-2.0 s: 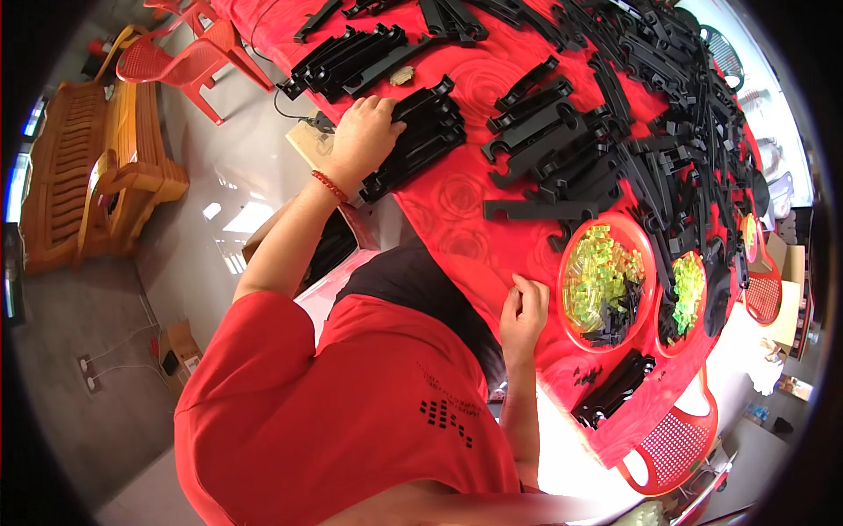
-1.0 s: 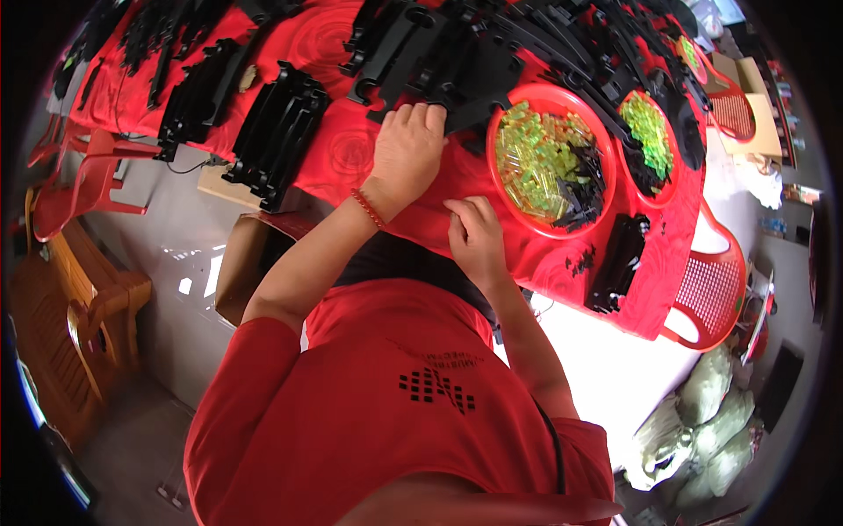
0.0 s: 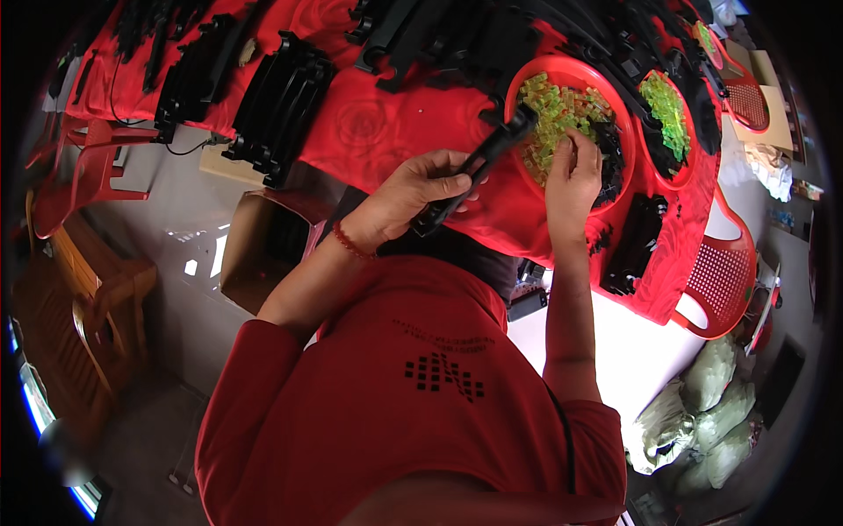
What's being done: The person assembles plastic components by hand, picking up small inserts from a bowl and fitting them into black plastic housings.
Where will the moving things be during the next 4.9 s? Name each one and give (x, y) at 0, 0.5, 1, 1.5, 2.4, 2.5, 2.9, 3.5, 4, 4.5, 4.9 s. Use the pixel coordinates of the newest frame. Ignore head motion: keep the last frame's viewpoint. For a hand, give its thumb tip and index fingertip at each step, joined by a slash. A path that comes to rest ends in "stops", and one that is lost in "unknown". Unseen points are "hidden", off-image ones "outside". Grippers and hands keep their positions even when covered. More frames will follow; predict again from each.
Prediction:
long black plastic housing: (476, 168) (470, 190) (475, 180) (479, 180) (474, 175) (473, 175) (474, 175) (475, 178) (469, 177) (475, 182) (475, 183)
left hand: (465, 175)/(476, 163) (469, 194)/(481, 186) (460, 168)/(483, 167) (463, 174)/(486, 169) (461, 173)/(479, 167) (460, 173)/(477, 167) (461, 179)/(475, 166) (459, 182)/(476, 152) (451, 169)/(482, 153) (460, 169)/(484, 159) (461, 173)/(483, 160)
right hand: (561, 143)/(573, 128) (569, 138)/(576, 135) (555, 135)/(563, 130) (492, 166)/(496, 159) (488, 175)/(493, 157) (487, 174)/(490, 160) (480, 170)/(489, 156) (470, 172)/(482, 173) (477, 172)/(472, 165) (463, 183)/(468, 172) (471, 183)/(470, 174)

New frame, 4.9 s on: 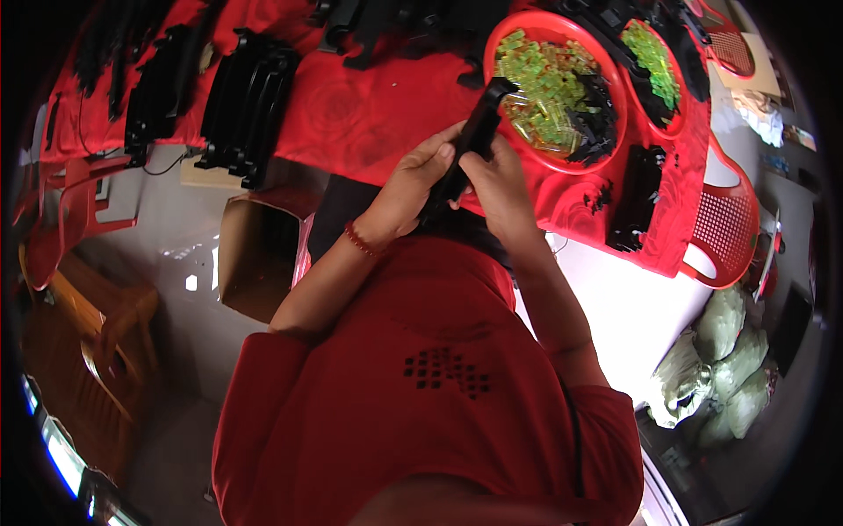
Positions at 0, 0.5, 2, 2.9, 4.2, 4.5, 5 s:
long black plastic housing: (466, 151) (458, 147) (456, 142) (448, 140) (454, 149) stops
small flat black clip: hidden hidden (552, 94) (487, 150) (460, 143) hidden hidden
left hand: (450, 142)/(472, 126) (436, 139)/(460, 127) (433, 137)/(463, 132) (473, 160)/(462, 127) (431, 139)/(467, 142) stops
right hand: (462, 152)/(460, 142) (482, 159)/(482, 146) (564, 96)/(561, 89) (513, 133)/(494, 122) (474, 127)/(471, 125) (458, 136)/(462, 134) (459, 136)/(461, 134)

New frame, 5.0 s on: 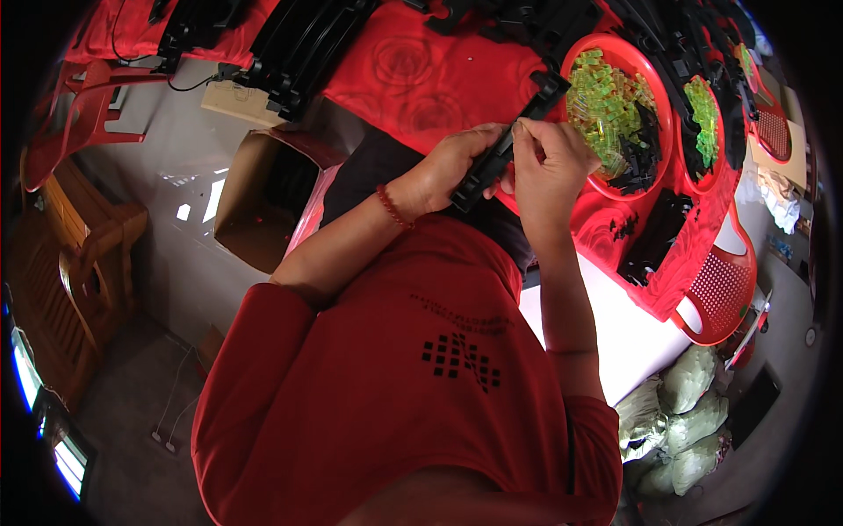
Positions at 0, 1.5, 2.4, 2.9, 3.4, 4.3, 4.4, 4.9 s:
long black plastic housing: (506, 145) (469, 173) (471, 173) (479, 172) stops
left hand: (490, 127)/(520, 140) (461, 195)/(450, 187) (477, 180)/(461, 173) (478, 178)/(465, 166) (479, 171)/(473, 161) (478, 178)/(462, 174) stops
right hand: (518, 128)/(521, 126) (476, 161)/(480, 170) (488, 161)/(489, 163) (494, 176)/(496, 158) (512, 171)/(506, 148) (505, 181)/(494, 165) (503, 181)/(493, 164) (494, 167)/(512, 142)

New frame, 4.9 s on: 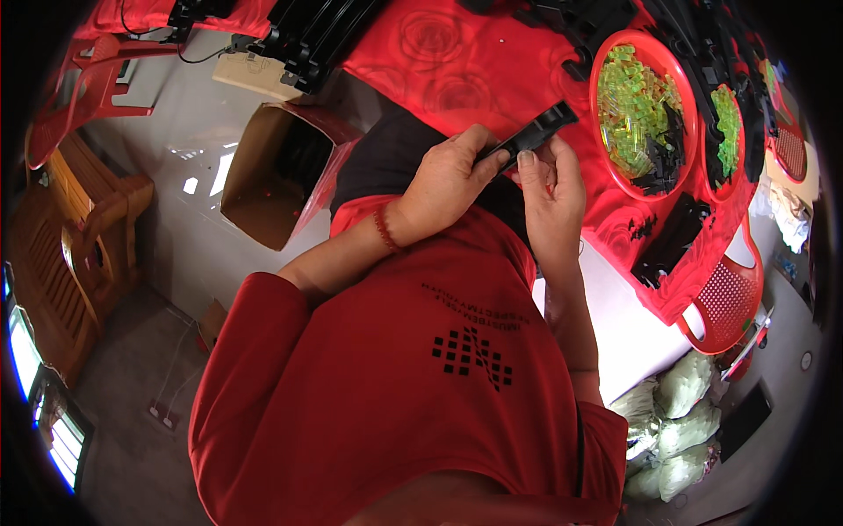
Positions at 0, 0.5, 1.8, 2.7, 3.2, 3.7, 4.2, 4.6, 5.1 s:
long black plastic housing: (504, 155) (501, 161) (521, 158) (513, 173) (533, 155) (525, 162) (516, 162) (521, 133) (526, 124)
left hand: (502, 158)/(490, 155) (501, 162)/(497, 169) (516, 168)/(520, 164) (510, 174)/(505, 158) (522, 164)/(523, 150) (516, 180)/(526, 156) (498, 148)/(520, 150) (504, 127)/(520, 124) (509, 109)/(525, 108)
right hand: (520, 155)/(540, 131) (498, 175)/(533, 157) (529, 168)/(553, 151) (501, 191)/(539, 182) (543, 159)/(564, 141) (552, 158)/(557, 142) (554, 146)/(549, 135) (518, 157)/(527, 139) (543, 143)/(555, 141)

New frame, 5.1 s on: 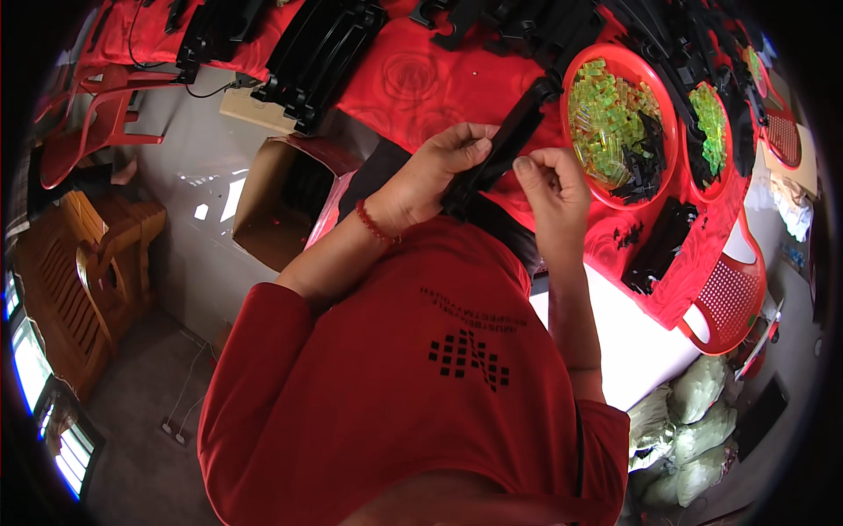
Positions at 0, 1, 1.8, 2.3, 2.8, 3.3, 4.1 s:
long black plastic housing: (501, 149) (505, 161) (503, 163) (503, 162) (502, 164) (502, 165) (498, 180)
small flat black clip: hidden (536, 155) (529, 159) (537, 158) (531, 155) (506, 168) (501, 174)
left hand: (483, 137)/(500, 133) (485, 147)/(509, 151) (484, 148)/(508, 153) (484, 149)/(507, 154) (483, 149)/(507, 154) (482, 152)/(505, 159) (490, 165)/(504, 171)
right hand: (516, 165)/(527, 162) (553, 151)/(544, 157) (548, 159)/(537, 162) (550, 159)/(538, 165) (550, 159)/(541, 160) (527, 164)/(535, 166) (517, 166)/(522, 165)

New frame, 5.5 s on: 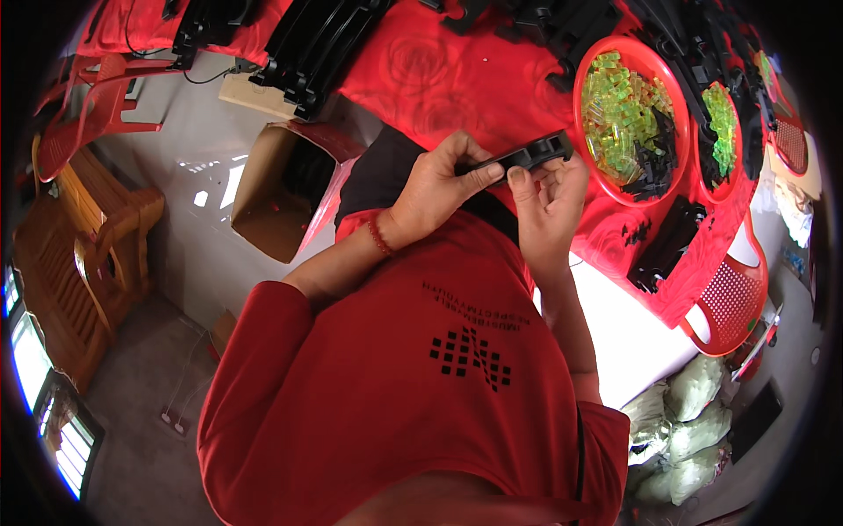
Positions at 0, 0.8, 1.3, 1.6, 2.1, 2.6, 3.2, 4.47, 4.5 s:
long black plastic housing: (507, 163) (516, 158) (536, 148) (545, 104) (522, 82) (541, 139) (523, 163) (529, 172) (529, 172)
left hand: (495, 171)/(484, 166) (500, 166)/(497, 158) (510, 124)/(511, 92) (502, 117)/(491, 105) (518, 85)/(528, 72) (525, 148)/(530, 124) (513, 167)/(518, 154) (497, 198)/(530, 159) (497, 196)/(529, 159)
right hand: (516, 168)/(548, 153) (538, 154)/(556, 139) (597, 154)/(588, 139) (615, 165)/(616, 150) (516, 184)/(525, 149) (612, 125)/(602, 83) (564, 143)/(575, 116) (609, 139)/(592, 112) (609, 140)/(593, 112)

